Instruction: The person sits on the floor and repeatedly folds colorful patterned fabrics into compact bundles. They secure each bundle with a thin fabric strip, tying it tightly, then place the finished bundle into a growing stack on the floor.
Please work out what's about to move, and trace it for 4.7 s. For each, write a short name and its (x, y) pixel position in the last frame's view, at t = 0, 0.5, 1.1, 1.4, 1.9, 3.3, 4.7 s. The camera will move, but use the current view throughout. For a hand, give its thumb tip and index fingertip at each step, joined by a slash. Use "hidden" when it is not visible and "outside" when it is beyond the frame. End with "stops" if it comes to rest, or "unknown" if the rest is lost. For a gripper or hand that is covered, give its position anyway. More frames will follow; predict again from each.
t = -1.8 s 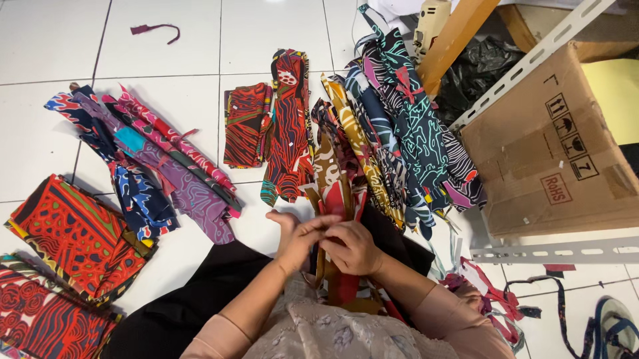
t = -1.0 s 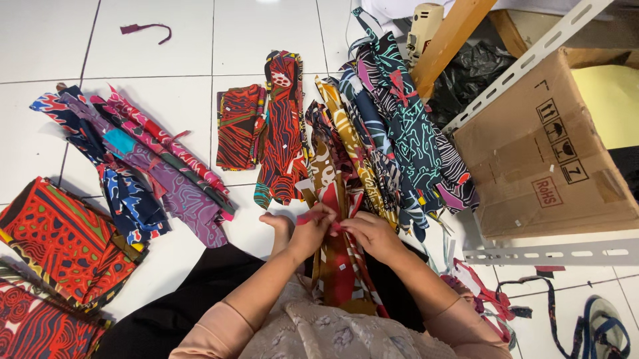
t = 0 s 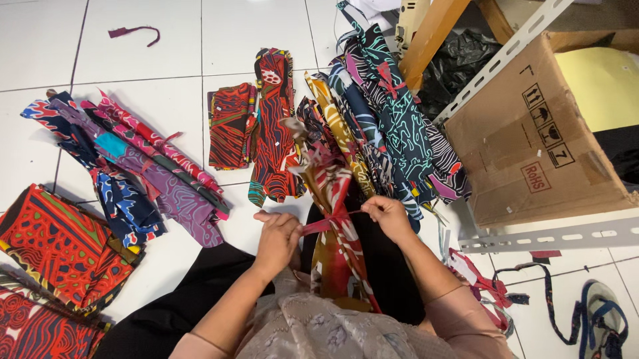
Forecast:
red, brown and white fabric bundle: (335, 221) (333, 224) (340, 225) (333, 229) (336, 234) (329, 233) (315, 221)
left hand: (300, 233)/(300, 231) (303, 221)/(303, 215) (329, 216)/(330, 218) (327, 214)/(326, 212) (331, 223)/(333, 221) (325, 222)/(329, 220) (311, 218)/(299, 193)
right hand: (358, 211)/(357, 215) (349, 217)/(354, 217) (346, 217)/(349, 216) (357, 216)/(363, 221) (343, 223)/(340, 216) (333, 220)/(334, 216) (323, 203)/(324, 180)

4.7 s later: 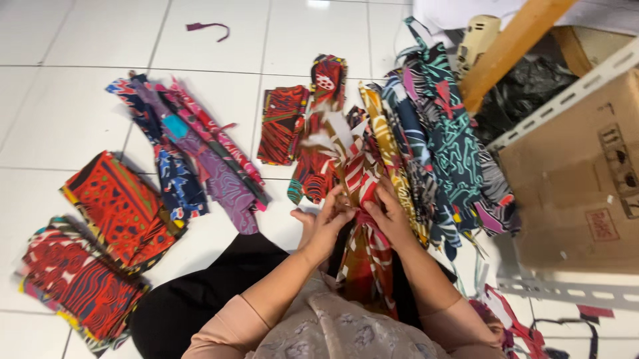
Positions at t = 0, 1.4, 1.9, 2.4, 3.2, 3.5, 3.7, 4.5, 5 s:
red, brown and white fabric bundle: (363, 219) (211, 224) (183, 161) (176, 165) (186, 160) (135, 111) stops
pink fabric tie strip: (362, 216) (204, 227) (163, 156) (162, 155) (162, 155) hidden hidden hidden hidden
orange-red dotted folded fabric: (120, 207) (120, 207) (126, 211) (129, 210) (134, 204) (190, 207) (206, 185) (210, 168) (268, 190)
red swirl-patterned folded fabric: (78, 281) (78, 281) (78, 281) (78, 281) (78, 281) (78, 281) (86, 285) (180, 224) (219, 172)
left hand: (351, 218)/(343, 192) (120, 213)/(128, 197) (117, 237)/(108, 247) (107, 231)/(98, 237) (120, 215)/(108, 208) (156, 218)/(148, 205) (105, 249)/(104, 254) (177, 229)/(174, 224) (212, 193)/(218, 193)
right hand: (366, 205)/(370, 182) (262, 253)/(257, 244) (218, 203)/(213, 179) (208, 225)/(202, 212) (200, 226)/(201, 227) (174, 182)/(163, 182) (185, 172)/(170, 146) (170, 216)/(154, 199) (231, 166)/(228, 151)

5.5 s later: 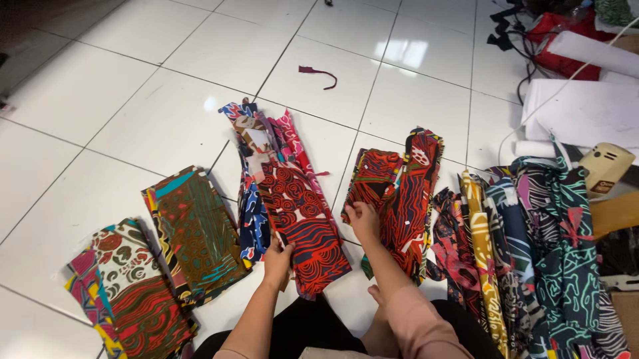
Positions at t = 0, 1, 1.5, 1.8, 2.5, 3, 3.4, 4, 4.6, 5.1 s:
red swirl-patterned folded fabric: (303, 224) (297, 207) (311, 209) stops
small red striped folded fabric: (372, 184) (297, 236) (293, 215) stops
long red wavy-patterned fabric: (413, 204) (413, 204) (420, 204) (420, 202) (426, 203) (427, 199) (425, 202) (426, 194) (428, 196) (421, 195)
left hand: (293, 244)/(291, 237) (291, 242)/(271, 221) (329, 249)/(325, 231) (382, 249)/(376, 238) (383, 250)/(375, 250) (384, 255)/(376, 253) (390, 245)/(381, 246) (376, 218)/(381, 225) (387, 240)/(394, 231) (386, 236)/(381, 236)
right hand: (347, 209)/(355, 205) (324, 239)/(328, 231) (406, 237)/(409, 228) (421, 222)/(422, 221) (438, 209)/(436, 208) (425, 219)/(425, 205) (433, 213)/(432, 207) (411, 224)/(408, 224) (410, 246)/(414, 228) (417, 248)/(416, 241)

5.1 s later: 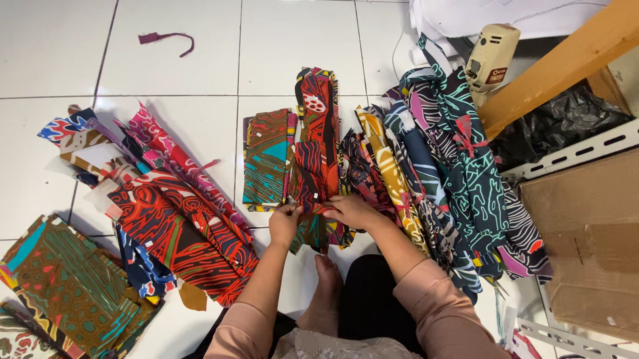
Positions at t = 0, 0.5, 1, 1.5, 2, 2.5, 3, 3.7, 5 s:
long red wavy-patterned fabric: (316, 158) (320, 148) (322, 167) (295, 242) (156, 254) (144, 272) (168, 249) (177, 235) (177, 235)
pink fabric tie strip with wide ends: hidden hidden hidden hidden hidden hidden hidden (371, 195) (359, 300)
left hand: (300, 208)/(297, 210) (290, 197)/(308, 205) (316, 201)/(317, 188) (296, 291)/(288, 259) (186, 277)/(192, 273) (161, 268)/(166, 262) (163, 230)/(156, 225) (148, 317)/(154, 301) (345, 290)/(344, 291)
right hand: (329, 214)/(327, 206) (347, 177)/(345, 178) (332, 196)/(333, 198) (294, 189)/(288, 176) (165, 224)/(162, 210) (187, 285)/(186, 247) (206, 258)/(208, 256) (373, 206)/(376, 196) (361, 280)/(358, 276)

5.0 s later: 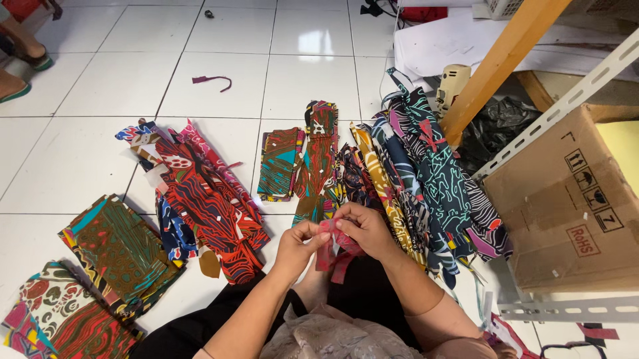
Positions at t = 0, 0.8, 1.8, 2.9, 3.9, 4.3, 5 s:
long red wavy-patterned fabric: (205, 207) (205, 207) (208, 218) (211, 232) (265, 288) (272, 289) (262, 259)
pink fabric tie strip with wide ends: (336, 242) (335, 202) (277, 208) (231, 216) (269, 271) (261, 271) (321, 236)
left hand: (326, 235)/(326, 237) (293, 185)/(296, 194) (184, 222)/(186, 223) (196, 225)/(202, 226) (250, 270)/(242, 258) (252, 259)/(265, 259) (253, 249)/(259, 239)
right hand: (337, 224)/(336, 222) (358, 200)/(359, 194) (265, 185)/(261, 187) (234, 227)/(236, 228) (282, 269)/(282, 273) (272, 277)/(272, 274) (327, 237)/(326, 236)

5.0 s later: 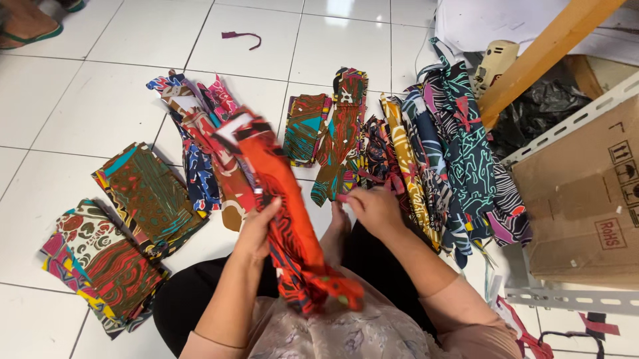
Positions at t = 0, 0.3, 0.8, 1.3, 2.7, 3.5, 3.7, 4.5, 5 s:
long red wavy-patterned fabric: (285, 214) (339, 227) (375, 252) (370, 245) (378, 249) stops
pink fabric tie strip with wide ends: (343, 198) (377, 219) (431, 253) (395, 239) (398, 226) (390, 218) (391, 219) (392, 231) (396, 230)
left hand: (277, 203)/(282, 196) (340, 217)/(344, 215) (388, 233)/(380, 229) (367, 243)/(355, 235) (399, 237)/(400, 235) (393, 218)/(394, 221) (395, 230)/(396, 228) (360, 216)/(366, 220) (394, 207)/(393, 214)
right hand: (349, 200)/(348, 199) (348, 223)/(341, 216) (437, 242)/(431, 239) (387, 226)/(386, 226) (405, 223)/(394, 217) (401, 238)/(401, 234) (400, 233)/(408, 232) (418, 241)/(420, 243) (421, 245)/(422, 247)

